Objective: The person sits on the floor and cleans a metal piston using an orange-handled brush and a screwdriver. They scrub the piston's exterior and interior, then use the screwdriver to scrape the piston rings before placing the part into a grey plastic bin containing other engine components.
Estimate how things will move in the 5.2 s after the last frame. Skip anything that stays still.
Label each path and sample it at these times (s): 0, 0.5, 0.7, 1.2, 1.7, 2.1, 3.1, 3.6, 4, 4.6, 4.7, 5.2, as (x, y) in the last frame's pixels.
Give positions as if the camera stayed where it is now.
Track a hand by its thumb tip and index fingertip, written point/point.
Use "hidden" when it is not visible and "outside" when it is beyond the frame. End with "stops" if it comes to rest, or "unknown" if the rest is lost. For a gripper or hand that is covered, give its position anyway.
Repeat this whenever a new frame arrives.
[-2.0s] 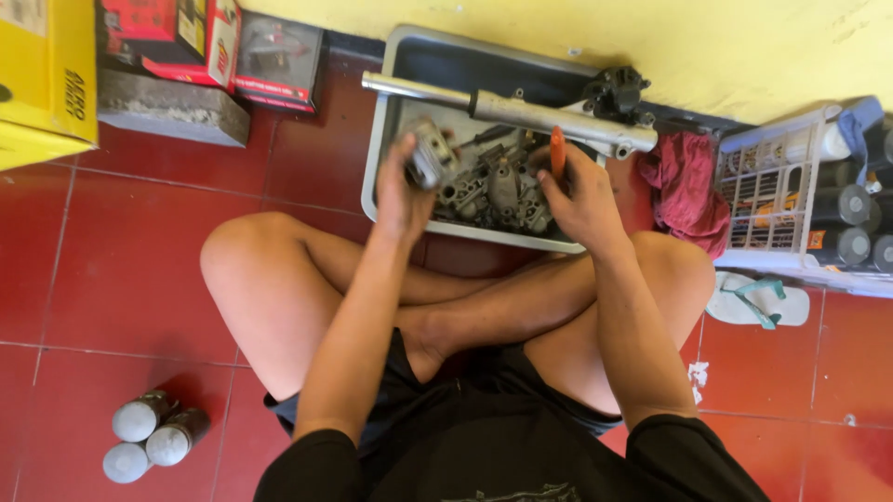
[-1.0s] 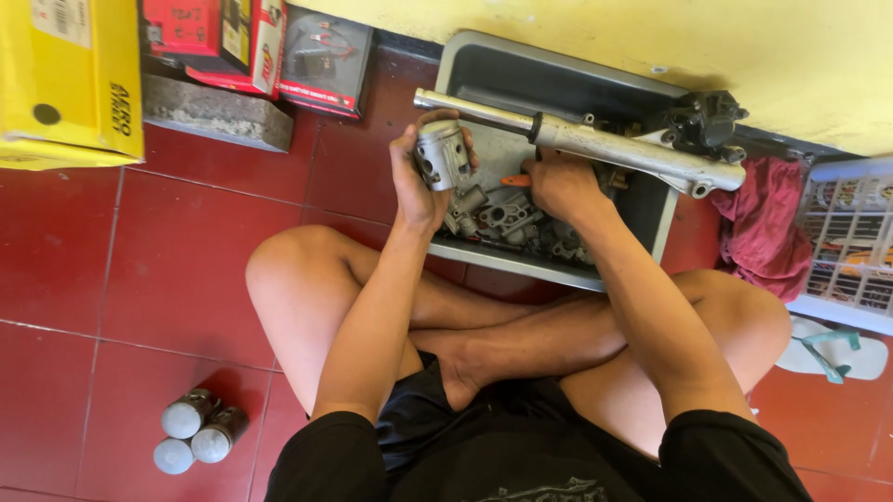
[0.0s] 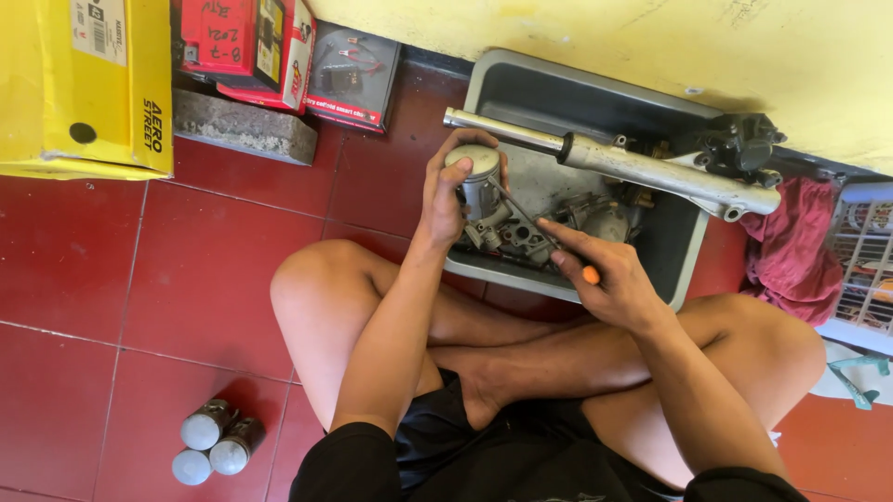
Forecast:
silver metal piston: (474, 179) (487, 182) (500, 189) (507, 209) (511, 221) (492, 221) (523, 212) (528, 210) (537, 212) (515, 195) (504, 198) (515, 218)
orange-handled brush: (590, 273) (627, 267) (613, 265) (564, 257) (547, 253) (583, 234) (580, 250) (579, 241) (586, 237) (573, 213) (594, 215) (640, 212)
black-handled screwdriver: (534, 227) (561, 229) (569, 238) (540, 226) hidden hidden (557, 219) (557, 215) (563, 228) (544, 197) (545, 193) (550, 177)
left hand: (466, 161)/(494, 143) (501, 183)/(506, 160) (510, 197)/(520, 176) (523, 206)/(526, 194) (513, 197)/(527, 205) (480, 185)/(516, 194) (500, 182)/(542, 182) (507, 186)/(536, 176) (548, 205)/(543, 188) (500, 165)/(505, 152) (490, 164)/(513, 162) (502, 184)/(535, 189)
right hand: (558, 254)/(543, 224) (593, 261)/(568, 232) (585, 258)/(562, 231) (556, 240)/(543, 234) (537, 239)/(540, 244) (573, 217)/(571, 221) (554, 225)/(556, 218) (558, 220)/(563, 219) (571, 234)/(562, 235) (548, 197)/(550, 195) (565, 194)/(564, 193) (637, 175)/(596, 153)

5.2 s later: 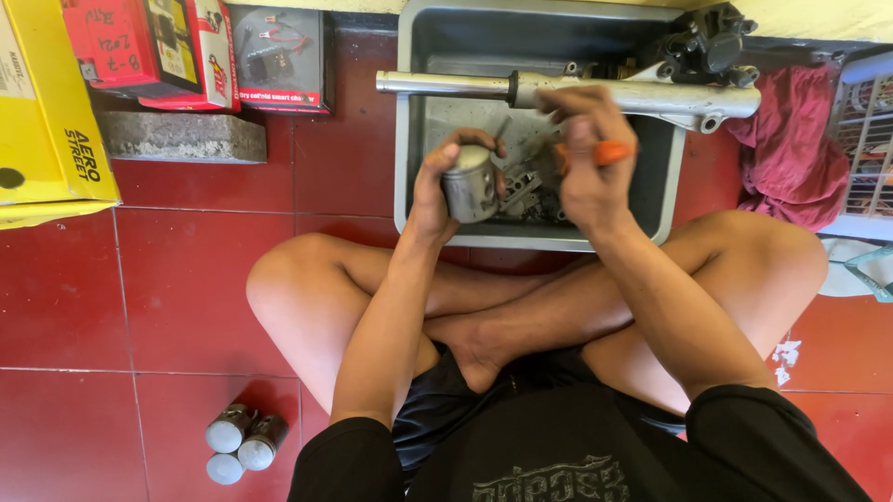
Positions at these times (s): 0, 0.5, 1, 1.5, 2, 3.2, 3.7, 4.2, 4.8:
silver metal piston: (470, 183) (472, 165) (493, 165) (503, 188) (493, 176) (536, 256) (543, 220) (524, 201) (525, 192)
orange-handled brush: (593, 153) (541, 182) (586, 119) (546, 140) (583, 168) (683, 343) (640, 195) (591, 182) (592, 143)
black-handled screwdriver: (500, 131) (473, 106) (494, 119) (519, 139) (505, 111) (453, 127) stops
left hand: (448, 149)/(487, 146) (431, 132)/(477, 128) (542, 197)/(466, 99) (530, 204)/(460, 109) (521, 188)/(427, 106) (586, 271)/(554, 226) (567, 235)/(548, 196) (554, 212)/(538, 175) (548, 203)/(532, 168)
right hand: (581, 113)/(537, 96) (478, 181)/(487, 156) (517, 151)/(528, 133) (494, 185)/(523, 174) (524, 208)/(535, 175) (587, 341)/(632, 342) (544, 225)/(569, 230) (528, 206)/(547, 194) (537, 168)/(559, 171)

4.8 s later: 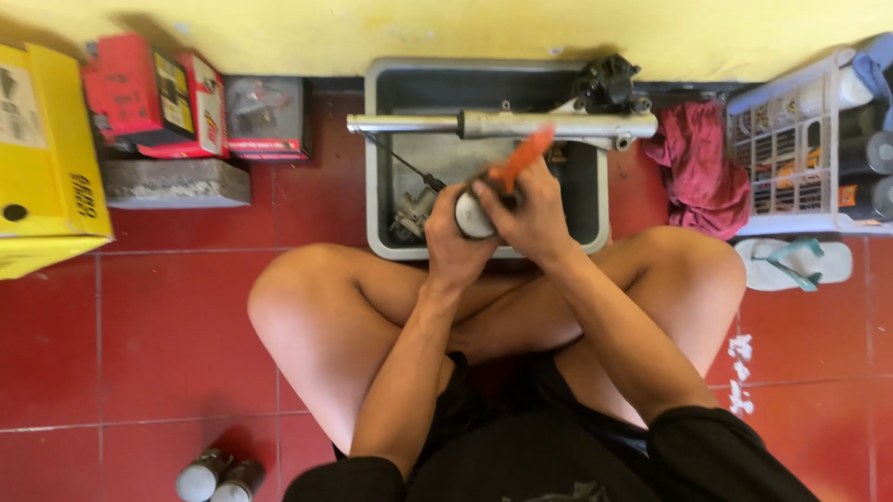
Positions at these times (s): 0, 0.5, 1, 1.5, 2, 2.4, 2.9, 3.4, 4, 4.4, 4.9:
silver metal piston: (476, 212) (470, 210) (478, 231) (452, 201) (473, 229) (452, 211) (442, 209) (487, 225) (426, 211) (398, 213) (411, 210)
orange-handled brush: (518, 163) (513, 184) (589, 123) (600, 151) (631, 279) (627, 210) (538, 180) (556, 218) (570, 159) (485, 201) (476, 215)
left hand: (497, 219)/(478, 190) (489, 218)/(475, 188) (515, 228)/(490, 201) (484, 205)/(438, 166) (501, 241)/(468, 198) (480, 204)/(452, 179) (471, 199)/(437, 176) (515, 227)/(493, 197) (463, 210)/(430, 185) (349, 197)/(388, 178) (372, 191)/(384, 184)
right hand: (478, 187)/(496, 187) (473, 203)/(488, 201) (533, 162)/(542, 154) (540, 174)/(550, 165) (559, 249)/(555, 242) (555, 202)/(562, 187) (520, 217)/(538, 222) (492, 242)/(500, 217) (537, 202)/(531, 214) (489, 239)/(491, 199) (485, 245)/(477, 193)

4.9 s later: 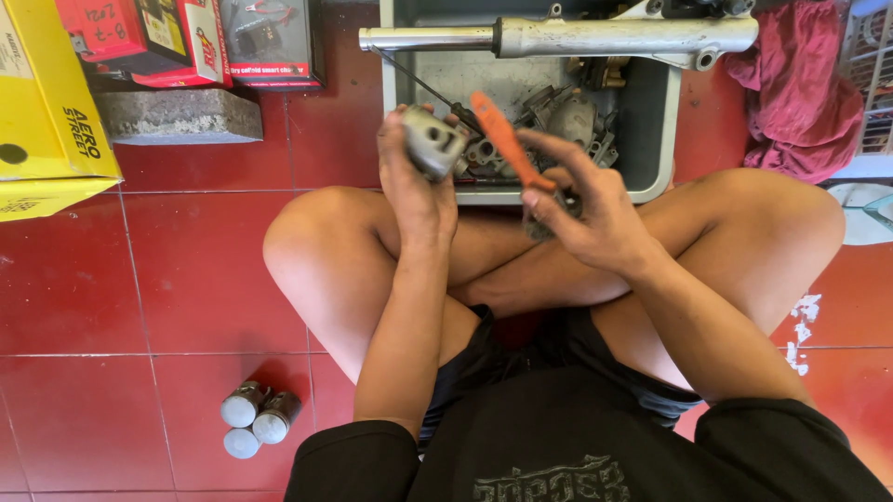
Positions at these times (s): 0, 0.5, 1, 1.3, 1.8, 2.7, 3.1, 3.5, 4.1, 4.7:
silver metal piston: (431, 144) (472, 149) (477, 158) (473, 160) (481, 181) (474, 166) (470, 155) (517, 167) (527, 178) (520, 166)
orange-handled brush: (512, 156) (550, 119) (529, 151) (522, 159) (523, 170) (529, 165) (531, 155) (710, 97) (591, 155) (541, 233)
left hand: (384, 118)/(399, 110) (429, 126)/(456, 99) (493, 152)/(460, 115) (507, 166)/(445, 104) (529, 184)/(481, 145) (509, 177)/(454, 106) (517, 168)/(475, 114) (535, 189)/(517, 130) (557, 194)/(531, 146) (541, 187)/(531, 141)
right hand: (520, 195)/(516, 128) (544, 171)/(571, 92) (487, 209)/(523, 156) (491, 206)/(516, 149) (511, 185)/(512, 159) (513, 197)/(513, 155) (516, 174)/(512, 145) (677, 116)/(690, 89) (522, 177)/(541, 162) (501, 205)/(504, 192)

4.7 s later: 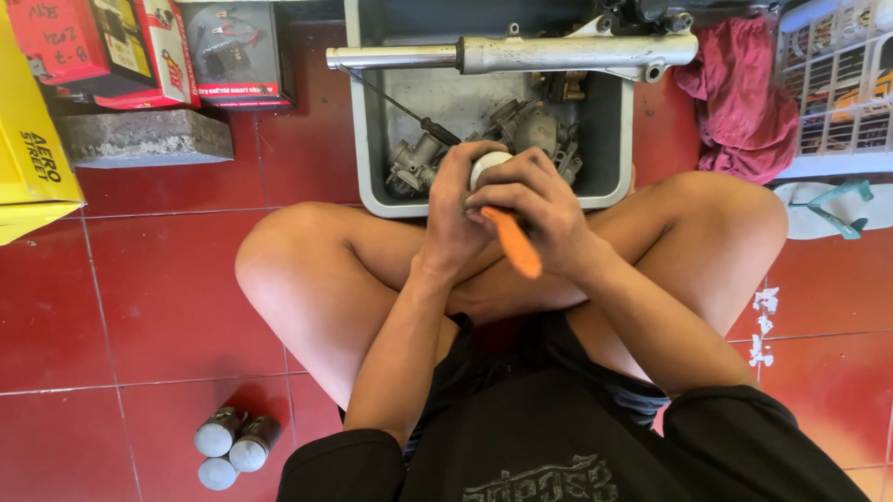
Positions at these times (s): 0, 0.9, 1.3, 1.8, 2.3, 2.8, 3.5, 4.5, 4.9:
silver metal piston: (488, 174) (488, 178) (496, 186) (467, 173) (434, 158) (457, 171) (465, 179) (314, 165) (330, 162)
orange-handled brush: (511, 237) (575, 158) (571, 132) (507, 183) (607, 134) (547, 177) (549, 183) (478, 164) (490, 179)
black-handled screwdriver: (412, 114) (412, 114) (412, 114) (412, 114) (412, 114) (412, 114) (412, 114) (412, 114) (376, 111)
left hand: (510, 193)/(497, 151) (514, 196)/(491, 147) (525, 203)/(496, 152) (535, 205)/(510, 166) (381, 138)/(429, 115) (446, 156)/(452, 126) (441, 156)/(467, 135) (239, 170)/(297, 112) (267, 158)/(304, 112)
right hand: (472, 212)/(474, 200) (505, 167)/(518, 170) (495, 165)/(506, 161) (467, 185)/(480, 182) (535, 150)/(545, 132) (503, 172)/(518, 155) (482, 180)/(491, 164) (490, 160)/(505, 138) (413, 134)/(409, 115)

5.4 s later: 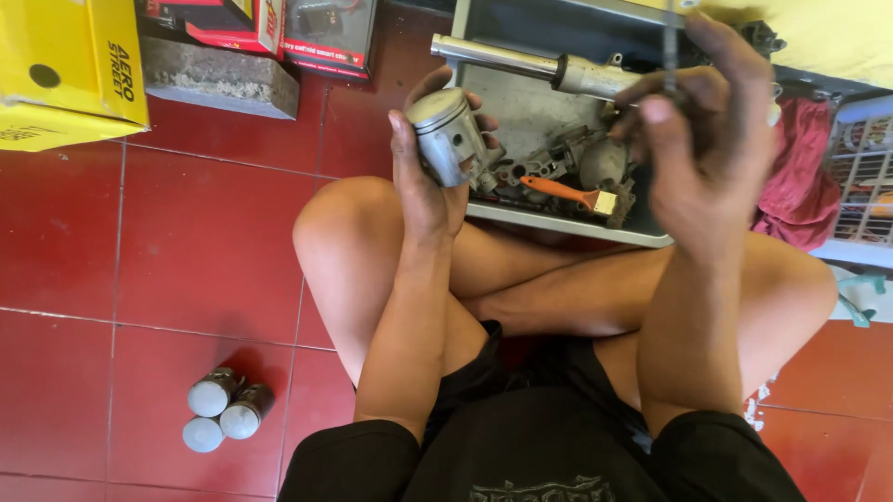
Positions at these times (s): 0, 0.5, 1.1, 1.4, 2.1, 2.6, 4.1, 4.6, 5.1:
silver metal piston: (449, 137) (482, 152) (496, 177) (479, 174) (484, 181) (498, 204) (498, 208) (489, 205) (537, 219)
black-handled screwdriver: (670, 59) (601, 199) (641, 233) (629, 236) (633, 205) (630, 223) (624, 226) (628, 223) (611, 223)
left hand: (392, 116)/(442, 69) (441, 123)/(496, 88) (502, 172)/(514, 137) (443, 150)/(482, 125) (448, 134)/(504, 138) (476, 164)/(517, 170) (461, 161)/(518, 175) (461, 158)/(506, 169) (527, 168)/(563, 188)
right hand: (647, 97)/(701, 26) (638, 228)/(624, 197) (639, 256)/(623, 225) (591, 250)/(578, 231) (626, 226)/(620, 200) (636, 245)/(631, 218) (628, 238)/(621, 218) (631, 237)/(621, 214) (613, 238)/(599, 215)

